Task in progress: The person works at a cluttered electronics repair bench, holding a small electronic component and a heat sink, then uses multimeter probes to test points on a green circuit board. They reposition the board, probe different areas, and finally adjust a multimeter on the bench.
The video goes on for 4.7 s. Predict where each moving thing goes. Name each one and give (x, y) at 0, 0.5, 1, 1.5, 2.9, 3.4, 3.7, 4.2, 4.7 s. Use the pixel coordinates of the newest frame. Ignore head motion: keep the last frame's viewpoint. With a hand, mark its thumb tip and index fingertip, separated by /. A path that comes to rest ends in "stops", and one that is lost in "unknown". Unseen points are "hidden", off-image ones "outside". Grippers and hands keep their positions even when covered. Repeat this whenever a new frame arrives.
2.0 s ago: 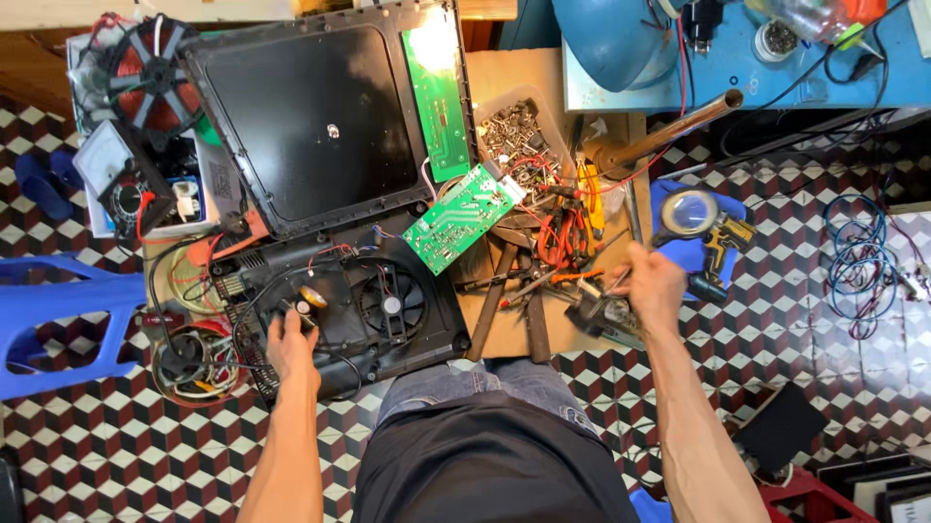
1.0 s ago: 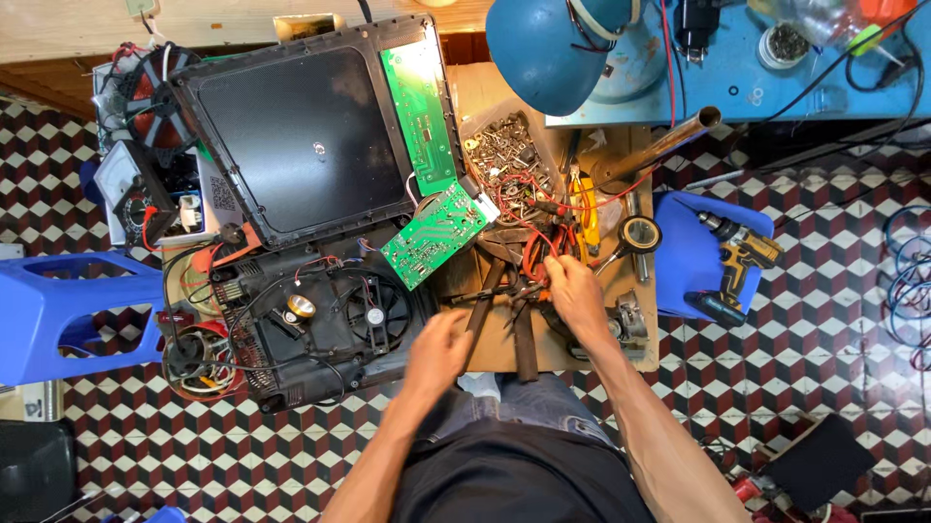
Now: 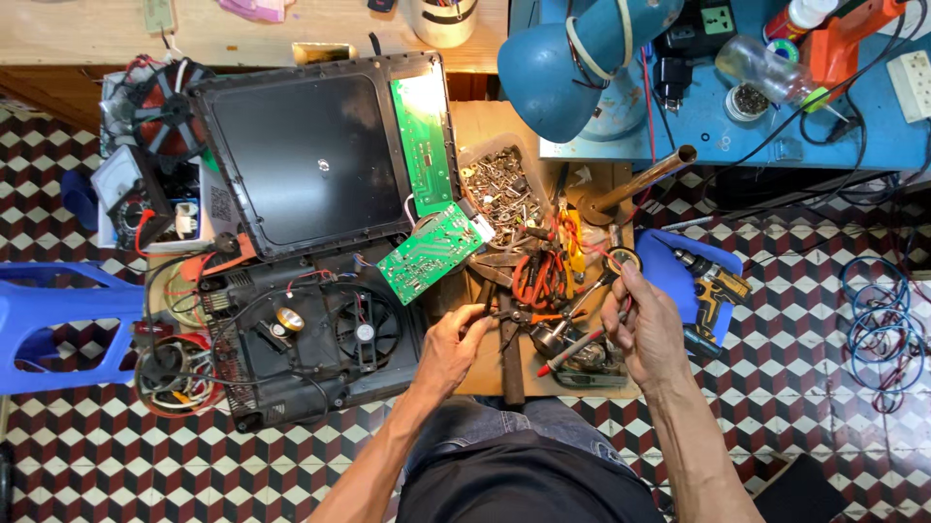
green circuit board: (433, 251) (433, 251) (433, 251) (433, 251) (433, 257) (440, 262) (443, 260) (456, 250) (461, 238)
red multimeter probe: (577, 346) (512, 362) (492, 364) (495, 341) (479, 291) (483, 267) (494, 263) (509, 271) (512, 255)
black multimeter probe: (495, 318) (481, 325) (438, 361) (335, 284) (365, 247) (366, 255) (371, 243) (389, 220) (384, 209)
left hand: (486, 323)/(486, 310) (466, 344)/(474, 331) (435, 377)/(448, 366) (319, 256)/(335, 256) (390, 266)/(390, 256) (388, 268)/(391, 265) (392, 264)/(394, 257) (409, 241)/(410, 233) (409, 229)/(408, 224)
right hand: (635, 266)/(621, 293) (591, 292)/(574, 316) (464, 357)/(459, 356) (490, 327)/(475, 325) (462, 280)/(465, 272) (465, 261)/(466, 252) (474, 256)/(478, 248) (491, 264)/(493, 257) (489, 251)/(491, 244)

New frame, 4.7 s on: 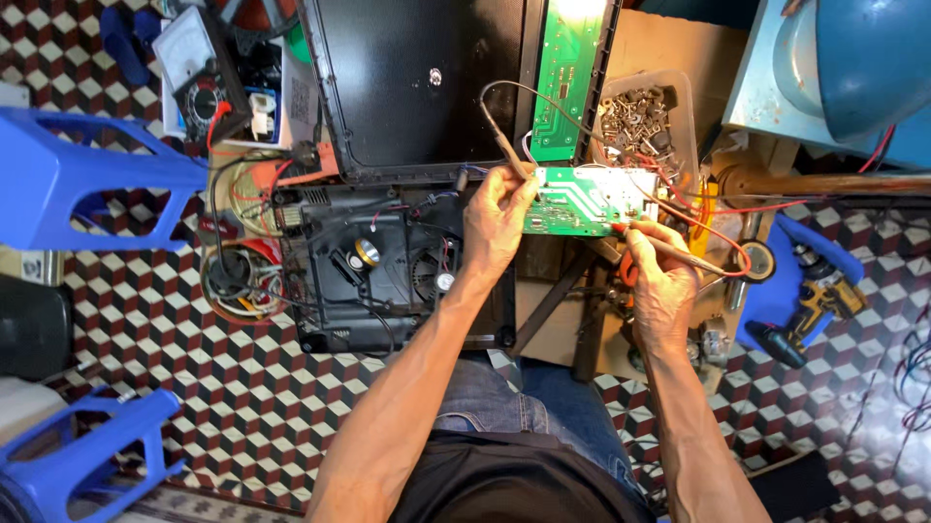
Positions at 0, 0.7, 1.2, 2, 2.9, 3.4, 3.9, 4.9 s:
green circuit board: (588, 200) (570, 198) (562, 199) (570, 179) (591, 204) (577, 193) (573, 187) (588, 191)
red multimeter probe: (671, 250) (630, 217) (652, 208) (641, 220) (689, 213) (685, 247) (638, 224) (635, 225)
black multimeter probe: (508, 150) (498, 205) (501, 242) (499, 160) (543, 177) (546, 167) (529, 177) (583, 112)
left hand: (535, 183)/(532, 173) (532, 228)/(520, 219) (532, 242)/(530, 242) (528, 187)/(521, 187) (548, 200)/(538, 192) (539, 194)/(527, 183) (527, 205)/(510, 205) (575, 140)/(564, 123)
right hand: (633, 234)/(634, 222) (591, 214)/(589, 201) (614, 210)/(612, 196) (603, 219)/(602, 207) (661, 198)/(658, 186) (639, 223)/(638, 207) (596, 216)/(598, 202) (593, 220)/(596, 204)

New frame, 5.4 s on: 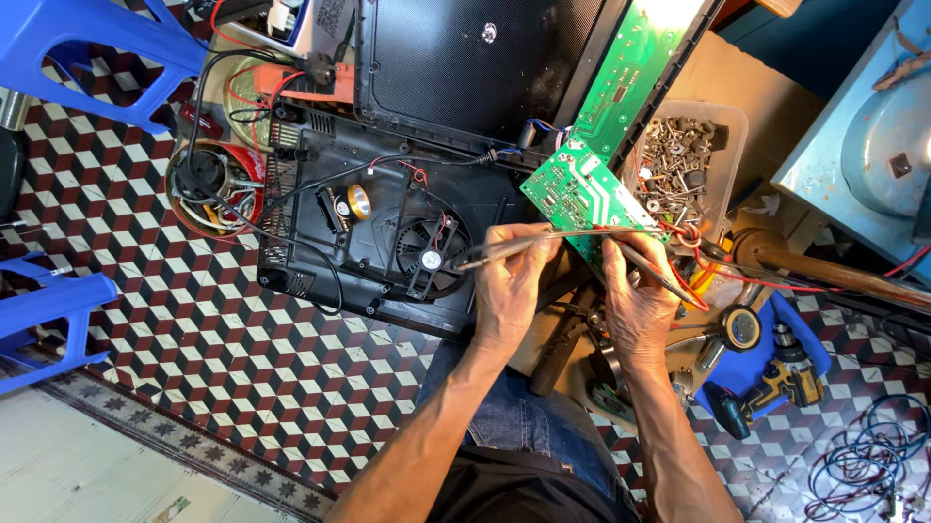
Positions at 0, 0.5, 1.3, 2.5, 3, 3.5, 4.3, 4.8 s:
black multimeter probe: (505, 250) (504, 236) stops
left hand: (542, 242)/(537, 233) (547, 231)/(547, 224) stops

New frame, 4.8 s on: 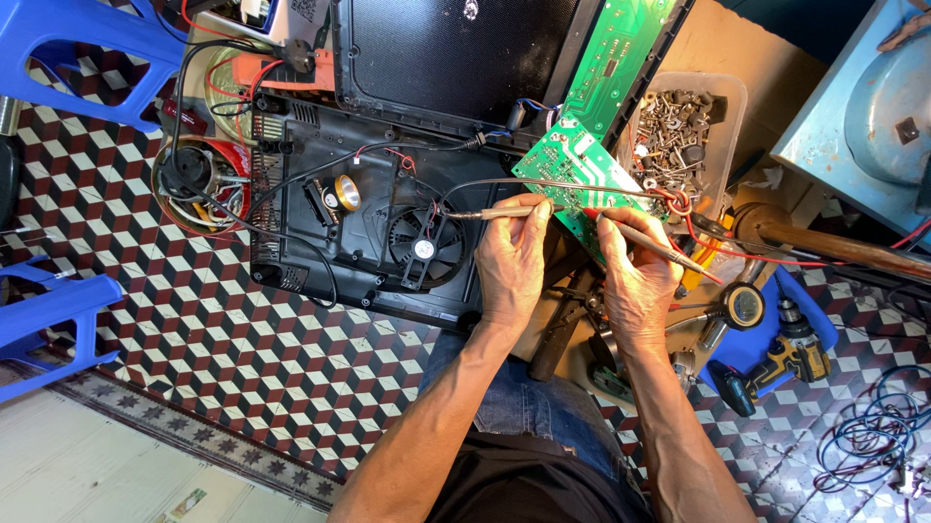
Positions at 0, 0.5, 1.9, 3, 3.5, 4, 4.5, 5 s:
black multimeter probe: (499, 214) (500, 211) (502, 219) (516, 209) stops

